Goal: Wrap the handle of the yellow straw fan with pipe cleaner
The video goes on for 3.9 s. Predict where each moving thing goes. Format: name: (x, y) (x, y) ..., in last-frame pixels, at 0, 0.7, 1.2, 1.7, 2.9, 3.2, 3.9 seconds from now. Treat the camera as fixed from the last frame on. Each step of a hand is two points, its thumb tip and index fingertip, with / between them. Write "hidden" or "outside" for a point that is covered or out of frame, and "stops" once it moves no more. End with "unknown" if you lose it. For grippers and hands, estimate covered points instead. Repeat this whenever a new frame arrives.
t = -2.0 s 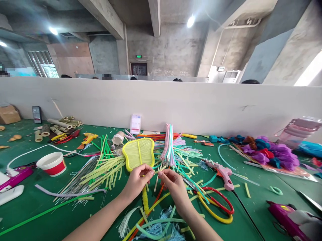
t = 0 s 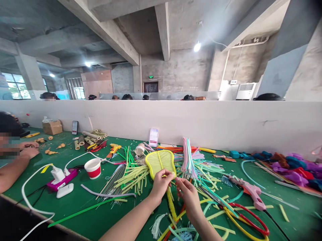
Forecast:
left hand: (175, 173)/(173, 178) (175, 174)/(173, 180) (178, 184)/(174, 186) (174, 173)/(173, 177) (174, 173)/(172, 178) (176, 177)/(174, 182) (176, 175)/(174, 178)
right hand: (176, 177)/(175, 182) (175, 178)/(174, 183) (176, 183)/(179, 188) (174, 178)/(173, 184) (177, 176)/(176, 182) (177, 177)/(177, 183) (179, 176)/(176, 178)

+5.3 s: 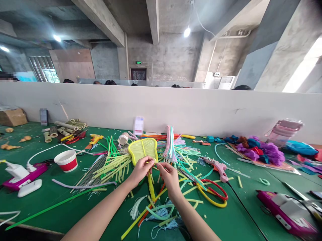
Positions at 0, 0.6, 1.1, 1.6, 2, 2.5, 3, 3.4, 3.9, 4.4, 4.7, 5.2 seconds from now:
yellow straw fan: (144, 153) (144, 153) (144, 153) (144, 153) (144, 153) (144, 153) (145, 150) (146, 148) (145, 139) (147, 139) (148, 140) (151, 140)
short pale yellow-green pipe cleaner: (155, 163) (156, 166) (156, 164) (156, 165) (155, 169) (153, 168) (148, 163) (150, 159) (149, 153) (148, 152) (152, 151) (153, 151)
left hand: (155, 160)/(155, 164) (158, 166)/(154, 171) (156, 160)/(155, 165) (156, 164)/(154, 168) (156, 171)/(152, 174) (147, 158)/(146, 159) unknown
right hand: (157, 162)/(156, 166) (156, 166)/(157, 170) (159, 162)/(158, 166) (156, 164)/(157, 167) (153, 170)/(155, 174) (152, 167)/(153, 171) (148, 160)/(150, 159) (149, 155)/(149, 160) (149, 152)/(149, 157) (153, 155)/(148, 150) (156, 151)/(153, 151) (156, 150)/(152, 152)

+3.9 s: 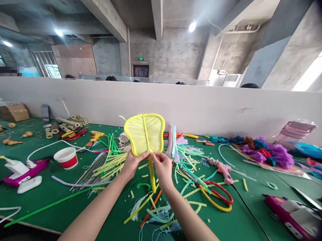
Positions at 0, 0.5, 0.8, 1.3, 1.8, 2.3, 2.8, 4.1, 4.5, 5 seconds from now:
yellow straw fan: (147, 139) (149, 139) (150, 140) (153, 139) (154, 140) (153, 141) (150, 153) (150, 148) stops
short pale yellow-green pipe cleaner: (150, 153) (150, 151) (154, 151) (155, 151) (153, 152) (157, 153) (160, 151) (153, 158) stops
left hand: (149, 153)/(147, 146) (151, 155)/(148, 145) (151, 154)/(149, 146) (150, 152)/(152, 148) (151, 153)/(152, 149) (150, 152)/(152, 149) (147, 151)/(142, 150) (153, 156)/(153, 158) (153, 156)/(151, 160) (155, 155)/(155, 159)
right hand: (151, 152)/(151, 157) (155, 155)/(150, 150) (158, 151)/(155, 151) (159, 150)/(154, 152) (158, 152)/(154, 152) (160, 152)/(158, 151) (160, 150)/(159, 151) (152, 159)/(154, 162) (152, 157)/(155, 161) (155, 153)/(154, 157)

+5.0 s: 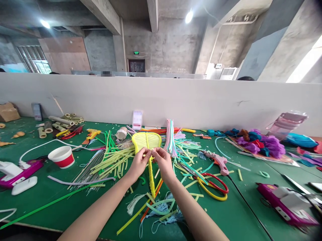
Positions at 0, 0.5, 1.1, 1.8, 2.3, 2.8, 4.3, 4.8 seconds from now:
left hand: (153, 150)/(153, 154) (153, 154)/(151, 154) (151, 150)/(150, 153) (152, 151)/(151, 156) (150, 149)/(148, 152) (153, 151)/(152, 154) (155, 159)/(152, 161) (151, 149)/(152, 150)
right hand: (152, 148)/(152, 152) (153, 150)/(154, 153) (150, 155)/(151, 158) (151, 151)/(152, 155) (150, 153)/(151, 156) (153, 149)/(154, 153) (150, 154)/(153, 156) (157, 147)/(157, 149)

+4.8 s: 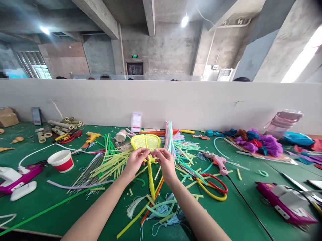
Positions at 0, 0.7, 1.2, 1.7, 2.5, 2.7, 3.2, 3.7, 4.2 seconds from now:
short pale yellow-green pipe cleaner: (151, 151) (150, 155) (157, 148) (150, 154) (150, 153) (149, 156) (154, 158) (151, 159) (151, 166)
left hand: (150, 151)/(151, 152) (151, 153)/(149, 157) (146, 147)/(149, 149) (150, 152)/(149, 156) (150, 152)/(150, 156) (150, 156)/(148, 160) (153, 158)/(152, 160) (152, 160)/(150, 163) (153, 168)/(152, 170)
right hand: (156, 149)/(156, 151) (151, 153)/(152, 156) (157, 148)/(157, 150) (151, 152)/(150, 155) (152, 151)/(152, 155) (149, 156)/(151, 159) (152, 157)/(154, 160) (151, 161)/(151, 159) (151, 168)/(153, 165)

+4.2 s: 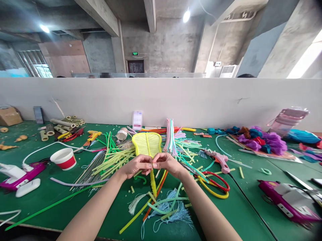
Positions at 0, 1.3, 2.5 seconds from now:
short pale yellow-green pipe cleaner: (152, 164) (151, 154) (151, 154)
left hand: (154, 166)/(153, 167) (152, 153)/(152, 157) (151, 154)/(150, 157)
right hand: (153, 166)/(154, 163) (151, 152)/(152, 153) (152, 152)/(152, 157)

